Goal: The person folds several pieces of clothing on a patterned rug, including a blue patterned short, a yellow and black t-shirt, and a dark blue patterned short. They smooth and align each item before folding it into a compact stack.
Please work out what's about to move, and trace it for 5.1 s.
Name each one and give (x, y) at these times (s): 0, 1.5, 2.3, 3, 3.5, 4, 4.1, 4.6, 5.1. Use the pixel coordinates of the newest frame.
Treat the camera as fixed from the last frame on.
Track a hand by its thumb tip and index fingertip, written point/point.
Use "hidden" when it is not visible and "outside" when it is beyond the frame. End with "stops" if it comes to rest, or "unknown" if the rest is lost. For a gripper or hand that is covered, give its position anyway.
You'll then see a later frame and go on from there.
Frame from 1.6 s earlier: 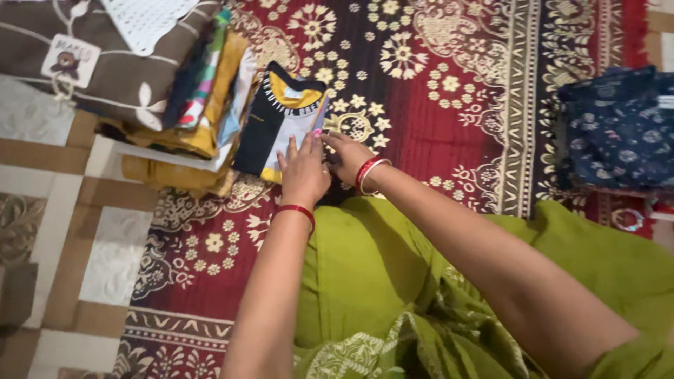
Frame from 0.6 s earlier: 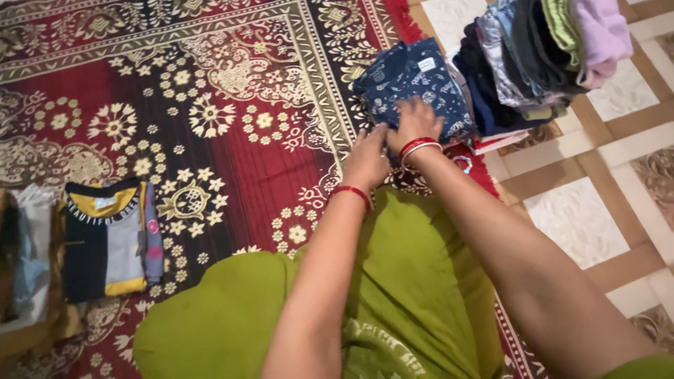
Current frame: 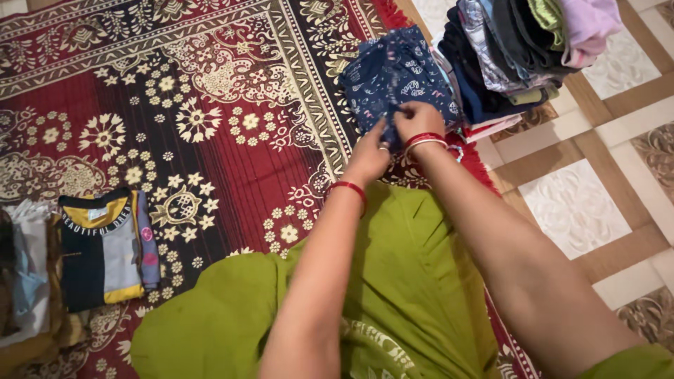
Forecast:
navy patterned t-shirt: (395, 89) (285, 197) (269, 214) (275, 205) (268, 204) (254, 194) (253, 191) (272, 176) (262, 173)
left hand: (384, 144)/(384, 116) (245, 229)/(246, 219) (190, 226)/(162, 225) (289, 242)/(291, 218) (291, 229)/(262, 197) (248, 202)/(240, 196) (241, 198)/(235, 191) (277, 187)/(269, 165) (242, 178)/(226, 172)
right hand: (395, 115)/(401, 108) (309, 222)/(301, 207) (322, 228)/(314, 222) (324, 226)/(309, 214) (295, 210)/(293, 196) (296, 155)/(288, 144) (300, 152)/(292, 140) (281, 179)/(271, 156) (303, 136)/(300, 136)

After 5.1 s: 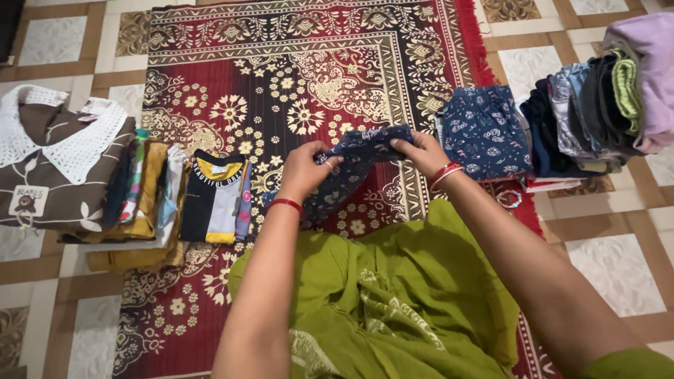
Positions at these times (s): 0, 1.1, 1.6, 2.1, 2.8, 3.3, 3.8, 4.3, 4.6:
navy patterned t-shirt: (353, 163) (362, 164) (355, 177) (341, 77) (339, 148) (340, 147) (340, 140) (339, 145) (343, 158)
left hand: (340, 161)/(327, 154) (366, 162)/(346, 139) (304, 164)/(299, 163) (289, 99)/(275, 60) (316, 223)/(310, 200) (314, 217)/(311, 198) (301, 198)/(301, 184) (289, 198)/(288, 185) (292, 212)/(284, 208)
right hand: (393, 143)/(388, 143) (388, 138)/(394, 137) (396, 133)/(413, 139) (405, 66)/(402, 57) (398, 221)/(386, 192) (397, 220)/(388, 192) (400, 188)/(390, 177) (409, 188)/(403, 184) (422, 196)/(420, 196)

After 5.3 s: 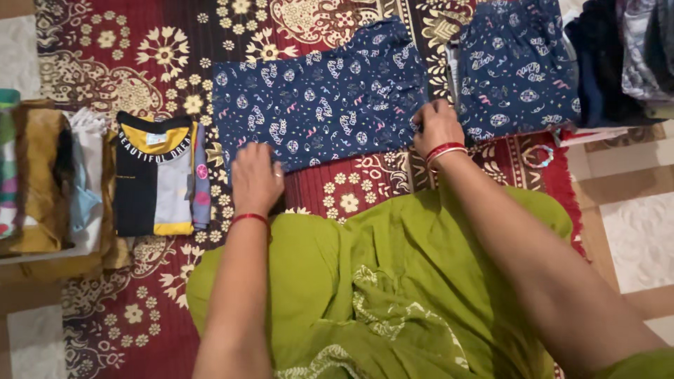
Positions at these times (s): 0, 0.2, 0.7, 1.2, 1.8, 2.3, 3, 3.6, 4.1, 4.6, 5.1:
navy patterned t-shirt: (321, 107) (320, 107) (322, 109) (320, 108) (338, 112) (334, 119) (332, 134) (328, 141) (345, 132) (370, 128) (394, 126)
left hand: (278, 166)/(268, 153) (285, 179)/(279, 159) (277, 168)/(276, 159) (322, 144)/(319, 131) (325, 79)/(335, 35) (283, 72)/(281, 63) (256, 153)/(260, 147) (246, 159)/(227, 149) (269, 148)/(247, 137) (347, 138)/(348, 122) (383, 136)/(369, 111)
right hand: (421, 134)/(422, 119) (427, 133)/(433, 123) (429, 135)/(426, 127) (412, 123)/(406, 119) (367, 62)/(350, 28) (404, 45)/(403, 41) (421, 140)/(414, 128) (395, 151)/(391, 138) (308, 150)/(306, 139) (370, 127)/(369, 125) (446, 119)/(456, 104)

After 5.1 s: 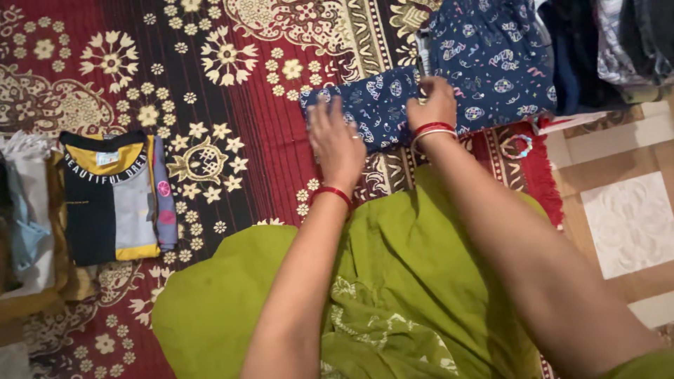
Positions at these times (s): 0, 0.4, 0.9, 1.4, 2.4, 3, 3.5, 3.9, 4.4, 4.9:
navy patterned t-shirt: (363, 111) (359, 106) (308, 65) (308, 119) (316, 134) (187, 164) (108, 178) (106, 184) (90, 188) (90, 188)
navy patterned pants: (493, 61) (493, 61) (493, 61) (493, 61) (493, 61) (493, 61) (493, 61) (493, 61) (493, 61) (504, 51)
left hand: (352, 123)/(334, 97) (332, 118)/(304, 95) (335, 137)/(361, 94) (305, 169)/(279, 150) (303, 141)/(267, 117) (156, 183)/(113, 134) (121, 226)/(91, 194) (181, 208)/(154, 179) (286, 143)/(275, 109) (447, 120)/(449, 82)
right hand: (417, 99)/(426, 83) (369, 114)/(366, 113) (377, 65)/(354, 74) (347, 147)/(367, 137) (338, 130)/(342, 86) (210, 180)/(190, 122) (159, 216)/(127, 179) (197, 213)/(169, 183) (291, 150)/(282, 116) (456, 122)/(454, 104)

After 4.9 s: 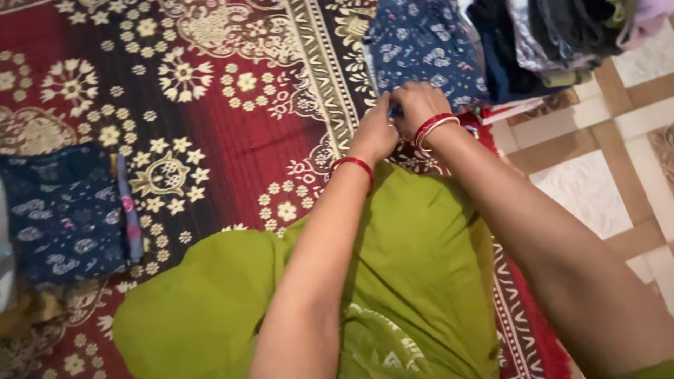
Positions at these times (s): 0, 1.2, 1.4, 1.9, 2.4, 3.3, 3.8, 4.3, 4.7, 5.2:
navy patterned pants: (427, 53) (258, 180) (251, 177) (276, 179) (266, 179) (263, 149) stops
left hand: (390, 120)/(387, 85) (187, 190)/(225, 155) (193, 180)/(224, 157) (256, 174)/(269, 166) (160, 168)/(195, 143) (167, 203)/(136, 201) (166, 176)/(163, 178) (149, 187)/(133, 167) (214, 177)/(203, 153) (234, 156)/(229, 121)
right hand: (397, 120)/(393, 104) (295, 187)/(295, 186) (279, 166)/(267, 171) (250, 157)/(254, 148) (305, 113)/(309, 103) (356, 121)/(369, 88) (301, 172)/(283, 158) (303, 169)/(288, 156) (301, 167)/(286, 156) (341, 114)/(331, 82)

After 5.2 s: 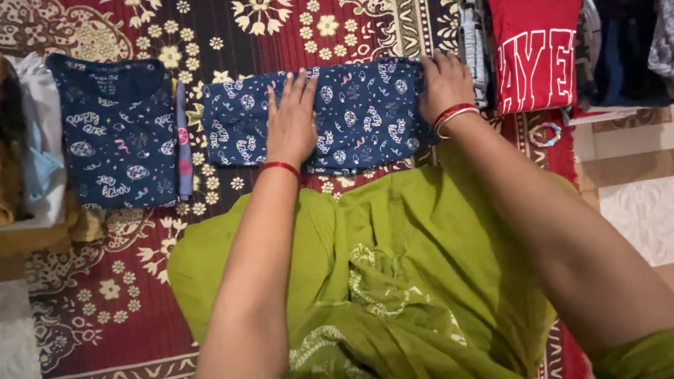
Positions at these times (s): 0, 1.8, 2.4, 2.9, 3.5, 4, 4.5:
navy patterned pants: (332, 116) outside (361, 67) (356, 70) (341, 77) (339, 85) (343, 84)
left hand: (308, 115)/(312, 77) outside (308, 157)/(282, 153) (271, 145)/(242, 112) (240, 148)/(237, 137) (230, 144)/(209, 110) (228, 155)/(207, 120)
right hand: (425, 94)/(425, 56) outside (440, 107)/(440, 110) (351, 154)/(327, 139) (345, 165)/(324, 146) (310, 175)/(299, 167) (309, 176)/(298, 171)

